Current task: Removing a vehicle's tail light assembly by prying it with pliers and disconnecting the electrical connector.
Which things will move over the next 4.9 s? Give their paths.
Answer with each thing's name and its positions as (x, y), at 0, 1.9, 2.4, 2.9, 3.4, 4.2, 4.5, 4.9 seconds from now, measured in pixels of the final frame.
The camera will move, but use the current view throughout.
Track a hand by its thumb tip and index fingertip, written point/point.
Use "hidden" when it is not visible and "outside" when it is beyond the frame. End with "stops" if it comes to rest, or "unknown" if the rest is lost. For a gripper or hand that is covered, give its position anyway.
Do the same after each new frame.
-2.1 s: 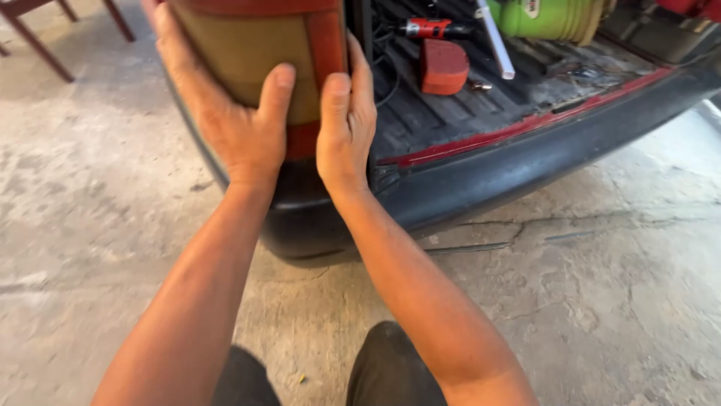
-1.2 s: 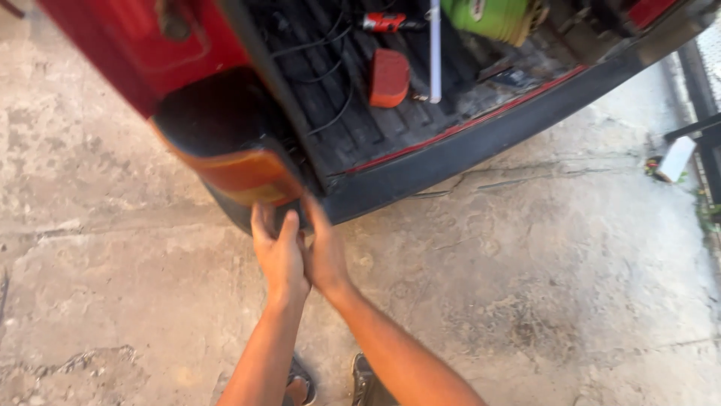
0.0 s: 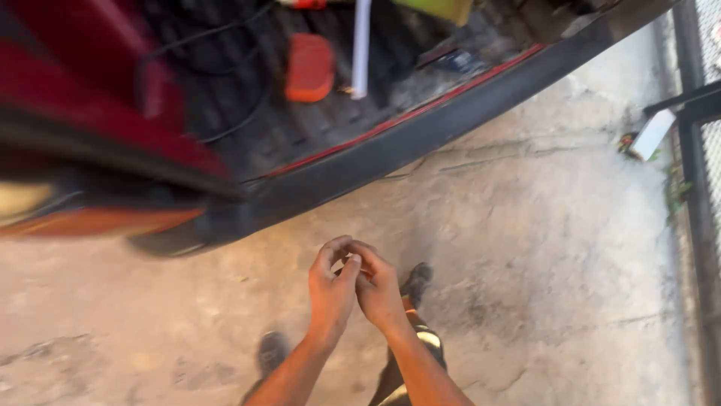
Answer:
red-handled slip-joint pliers: hidden hidden (448, 202) (322, 241) (298, 248) (255, 242) (226, 222) (229, 219)
left hand: (352, 260)/(352, 241) (545, 126)/(532, 123) (458, 247)/(407, 227) (300, 257)/(303, 241) (276, 260)/(288, 250) (244, 238)/(251, 232) (231, 223)/(232, 223) (214, 227)/(218, 221)

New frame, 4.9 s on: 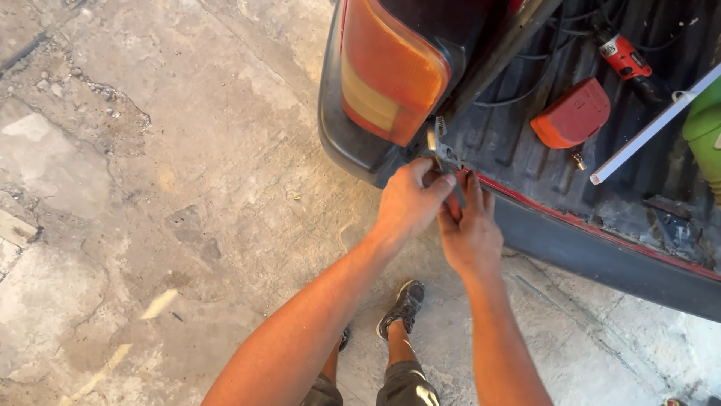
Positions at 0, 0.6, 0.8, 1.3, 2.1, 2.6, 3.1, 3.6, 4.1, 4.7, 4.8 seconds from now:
red-handled slip-joint pliers: (451, 180) (444, 167) (445, 165) (431, 180) (428, 178) (423, 184) (454, 185) (457, 172) (446, 170) (440, 176) (431, 172)
left hand: (452, 180)/(445, 173) (450, 177)/(441, 156) (448, 174)/(440, 152) (419, 151)/(395, 135) (416, 138)/(398, 133) (413, 93)/(362, 112) (415, 76)/(363, 105) (412, 76)/(366, 98) (416, 78)/(362, 105) (422, 77)/(364, 109) (422, 80)/(363, 111)
right hand: (437, 205)/(467, 178) (429, 200)/(422, 185) (428, 197)/(417, 194) (410, 193)/(396, 181) (440, 184)/(394, 174) (432, 214)/(389, 179) (446, 217)/(475, 184) (448, 193)/(480, 162) (426, 189)/(433, 185) (415, 195)/(432, 171) (415, 193)/(428, 167)

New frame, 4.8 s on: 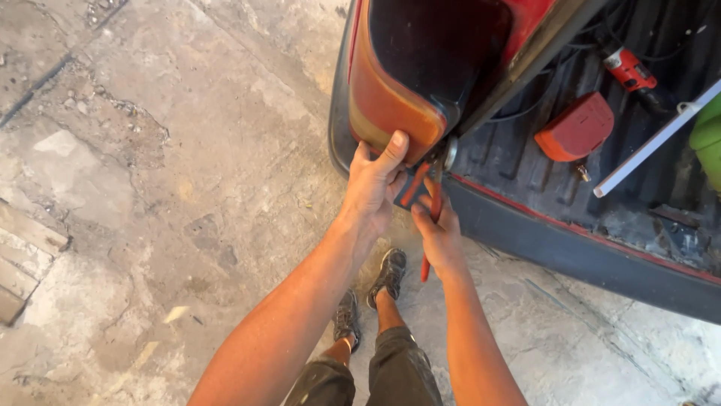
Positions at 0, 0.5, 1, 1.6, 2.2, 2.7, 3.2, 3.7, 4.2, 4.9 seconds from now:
red-handled slip-joint pliers: (431, 186) (443, 229) (447, 182) (446, 166) (438, 192) (424, 201) (422, 196) (473, 214) (459, 213) (490, 220)
left hand: (412, 120)/(365, 135) (472, 231)/(445, 199) (476, 191)/(467, 192) (470, 163)/(464, 178) (390, 128)/(357, 130) (383, 111)/(344, 117) (378, 113)/(343, 120) (463, 220)/(460, 212) (474, 217)/(443, 186) (470, 182)/(489, 196)
right hand: (416, 207)/(429, 181) (437, 261)/(447, 231) (453, 238)/(460, 194) (450, 207)/(474, 177) (430, 207)/(455, 175) (402, 214)/(405, 182) (401, 221)/(409, 181) (475, 257)/(503, 202) (433, 246)/(433, 238) (519, 286)/(489, 231)

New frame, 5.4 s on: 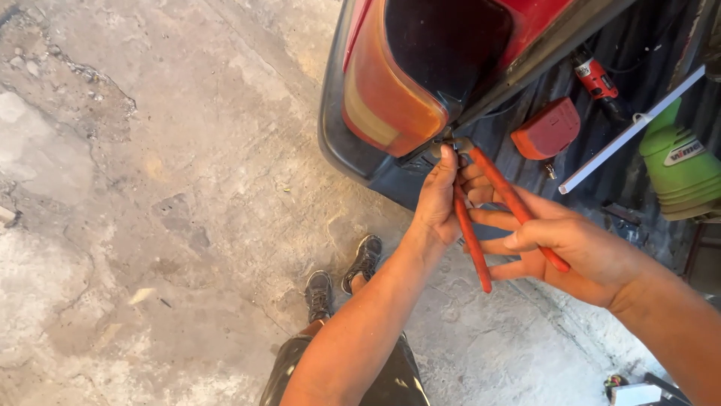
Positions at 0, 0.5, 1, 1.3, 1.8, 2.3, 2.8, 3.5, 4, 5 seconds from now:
red-handled slip-joint pliers: (481, 189) (480, 192) (483, 188) (485, 186) (485, 185) (470, 186) (466, 200) (487, 188) (473, 190) (474, 185)
left hand: (447, 148)/(465, 168) (473, 145)/(479, 158) (482, 146)/(479, 151) (483, 141)/(480, 148) (488, 141)/(479, 150) (473, 154)/(460, 150) (473, 157)/(467, 163) (486, 138)/(493, 156) (481, 152)/(474, 159) (485, 138)/(479, 144)
right hand: (505, 241)/(471, 169) (489, 210)/(463, 184) (505, 256)/(514, 183) (482, 283)/(510, 183) (500, 263)/(505, 182) (468, 250)/(480, 186) (474, 241)/(487, 199) (468, 267)/(511, 179) (504, 228)/(510, 173) (454, 258)/(499, 153)

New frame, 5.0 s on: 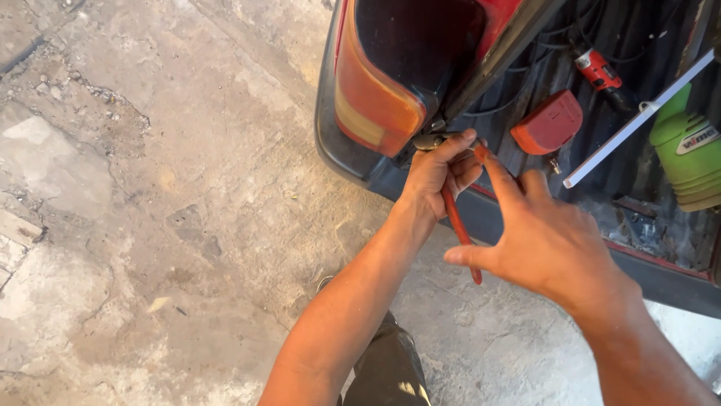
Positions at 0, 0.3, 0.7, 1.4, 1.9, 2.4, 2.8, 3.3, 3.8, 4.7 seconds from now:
red-handled slip-joint pliers: (464, 180) (468, 182) (466, 181) (469, 183) (472, 176) (471, 181) (470, 184) (457, 210) (451, 198) (497, 152)
red and amber tail light assembly: (385, 88) (385, 88) (385, 88) (385, 88) (385, 88) (385, 88) (385, 88) (385, 88) (385, 88) (402, 63)
left hand: (474, 133)/(469, 140) (475, 135)/(471, 140) (475, 136)/(472, 141) (472, 131)/(464, 144) (459, 125)/(480, 153) (471, 144)/(475, 144) (479, 147)/(472, 152) (476, 177)/(462, 183) (474, 172)/(459, 178) (425, 98)/outside
right hand: (444, 255)/(486, 147) (456, 258)/(490, 161) (448, 257)/(491, 158) (455, 266)/(493, 156) (480, 258)/(484, 163) (491, 238)/(481, 165) (484, 237)/(484, 167) (446, 267)/(481, 196) (444, 251)/(480, 198) (495, 186)/(509, 152)

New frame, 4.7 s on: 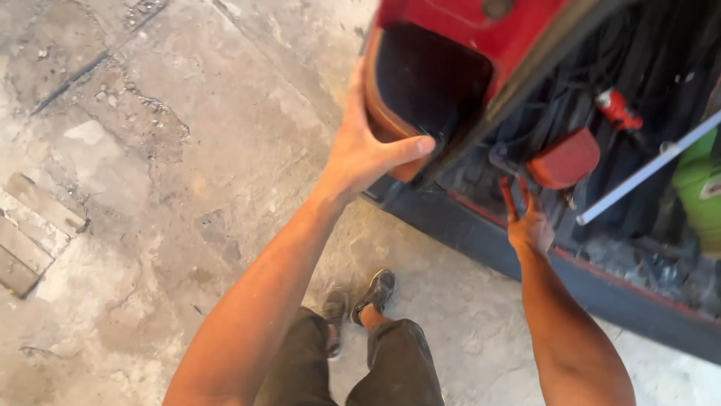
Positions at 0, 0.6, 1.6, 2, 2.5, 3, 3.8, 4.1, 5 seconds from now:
red-handled slip-joint pliers: (513, 183) (514, 194) (514, 194) (514, 194) (516, 189) (507, 194) (422, 235) (424, 211) (419, 210)
left hand: (430, 136)/(368, 48) (421, 96)/(368, 32) (446, 117)/(366, 61) (444, 114)/(375, 49) (447, 109)/(391, 38) (460, 108)/(390, 37) (444, 121)/(390, 46) (447, 116)/(382, 46) (445, 116)/(383, 46)
right hand: (508, 215)/(524, 184) (447, 160)/(420, 158) (429, 163)/(438, 158) (442, 205)/(453, 202) (501, 225)/(533, 221) (498, 239)/(518, 223) (412, 238)/(398, 238) (411, 221)/(403, 220) (415, 208)/(393, 211)

